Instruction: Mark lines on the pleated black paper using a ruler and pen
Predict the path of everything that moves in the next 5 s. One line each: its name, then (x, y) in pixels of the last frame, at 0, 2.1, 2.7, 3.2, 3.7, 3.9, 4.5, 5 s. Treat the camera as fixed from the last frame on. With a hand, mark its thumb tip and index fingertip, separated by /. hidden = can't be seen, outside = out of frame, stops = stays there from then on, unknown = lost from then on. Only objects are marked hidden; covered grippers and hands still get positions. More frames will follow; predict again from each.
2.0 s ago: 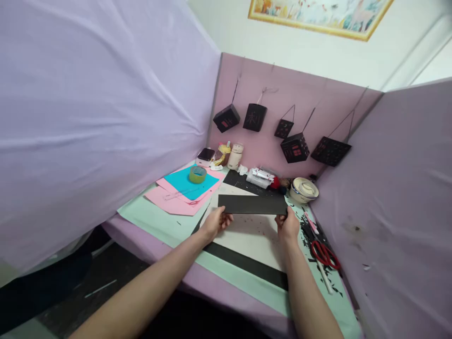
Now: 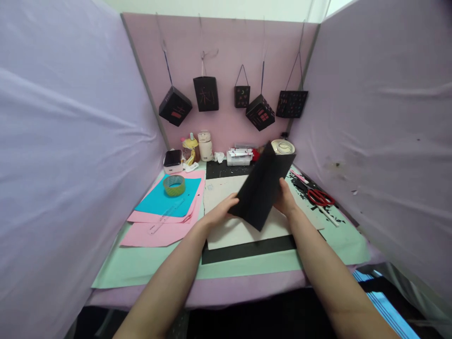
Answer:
pleated black paper: (263, 188) (232, 185) (229, 186) (240, 186) (235, 185) (233, 188) (235, 194) (236, 192)
left hand: (240, 200)/(245, 195) (216, 181)/(224, 180) (211, 180)/(219, 176) (213, 190)/(213, 183) (205, 199)/(214, 186) (212, 201)/(220, 190) (237, 210)/(228, 195) (238, 209)/(243, 202)
right hand: (279, 177)/(265, 178) (245, 207)/(248, 183) (258, 189)/(257, 188) unknown

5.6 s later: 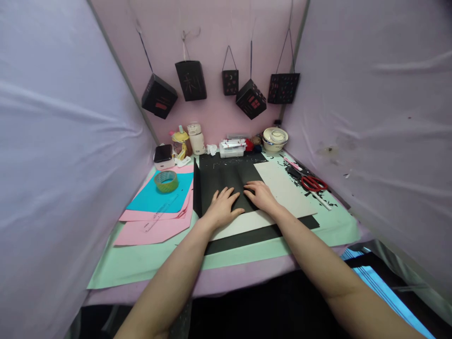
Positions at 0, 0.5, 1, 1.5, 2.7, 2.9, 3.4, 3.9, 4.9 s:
pleated black paper: (227, 186) (230, 187) (232, 187) (234, 192) (231, 204) (231, 203) (234, 198) stops
right hand: (246, 189)/(244, 187) (294, 181)/(290, 176) (272, 182)/(266, 177) (235, 191)/(235, 180) (238, 194)/(236, 180) (237, 193)/(236, 181) (236, 212)/(228, 196) (236, 206)/(230, 195) (236, 211)/(231, 192)

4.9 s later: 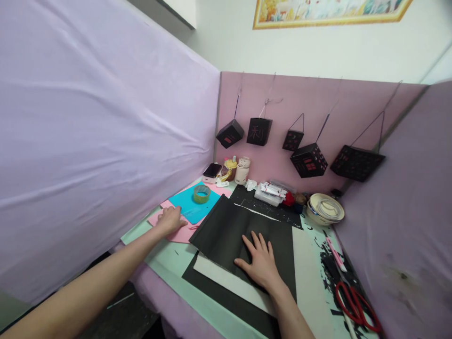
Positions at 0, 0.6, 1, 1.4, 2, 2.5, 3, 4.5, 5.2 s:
pleated black paper: (244, 245) (244, 245) (244, 245) (244, 245) (237, 239) (236, 239) (229, 224) (233, 226) (252, 218)
clear plastic ruler: (184, 212) (186, 215) (186, 212) (231, 206) (272, 239) (274, 244) (266, 238) (268, 241) (279, 252)
white pen: (349, 323) (349, 323) (349, 323) (349, 323) (349, 323) (349, 323) (349, 323) (282, 237) (297, 238)
left hand: (185, 221)/(180, 212) (185, 222)/(182, 215) (184, 222)/(183, 207) (234, 211)/(229, 191) (273, 246)/(272, 228) (270, 249)/(275, 234) (262, 242)/(268, 236) (266, 245)/(269, 230) (274, 259)/(281, 247)

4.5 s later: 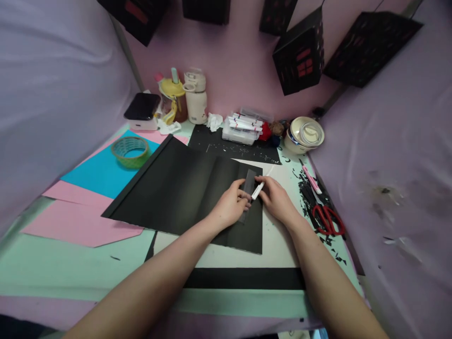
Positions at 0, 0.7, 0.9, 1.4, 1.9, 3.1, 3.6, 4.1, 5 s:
pleated black paper: (196, 191) (222, 173) (222, 173) (222, 173) (222, 173) (222, 173) (222, 173) (222, 173) (211, 178)
clear plastic ruler: (246, 194) (261, 204) (259, 207) (247, 219) (245, 227) (247, 240) (248, 240) (249, 234) (253, 236)
white pen: (262, 184) (276, 179) (276, 178) (275, 179) (274, 180) (273, 181) (273, 181) (272, 181) (271, 177)
left hand: (245, 200)/(246, 181) (257, 215)/(262, 197) (257, 214)/(262, 197) (256, 214)/(257, 208) (256, 212)/(258, 208) (255, 223)/(261, 213) (253, 221)/(260, 212) (252, 218)/(255, 206) (257, 226)/(257, 207)
right hand: (260, 191)/(256, 179) (278, 178)/(275, 172) (277, 178)/(274, 172) (275, 178)/(274, 172) (275, 179)/(273, 172) (275, 183)/(272, 172) (275, 183)/(272, 172) (274, 183)/(271, 172) (268, 184)/(264, 174)

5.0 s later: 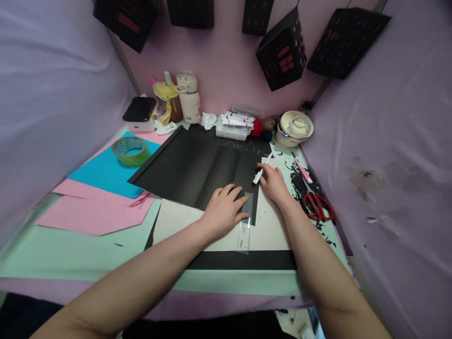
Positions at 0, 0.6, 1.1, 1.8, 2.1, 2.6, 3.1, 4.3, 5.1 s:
white pen: (262, 169) (262, 169) (261, 170) (262, 170) (262, 170) (270, 164) (278, 167) (270, 173) (270, 173)
right hand: (260, 176)/(255, 166) (260, 176)/(255, 166) (260, 176)/(255, 166) (260, 176)/(255, 166) (260, 176)/(255, 166) (264, 169)/(262, 163) (265, 166)/(267, 170) (256, 183)/(262, 187) (259, 186)/(264, 187)

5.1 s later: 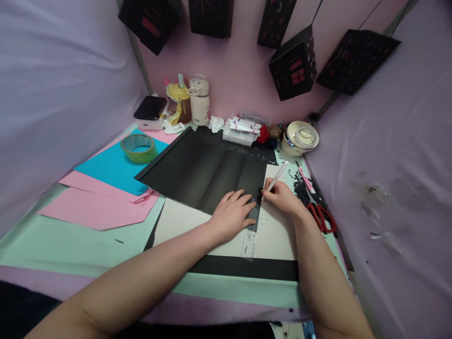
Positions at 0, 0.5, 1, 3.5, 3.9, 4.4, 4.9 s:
white pen: (275, 180) (256, 193) (252, 198) (252, 198) (252, 199) (252, 199) (253, 194)
left hand: (256, 220)/(255, 204) (257, 223)/(255, 207) (223, 175)/(226, 165) unknown
right hand: (263, 192)/(268, 194) (251, 187)/(247, 179) (245, 193)/(241, 187) stops

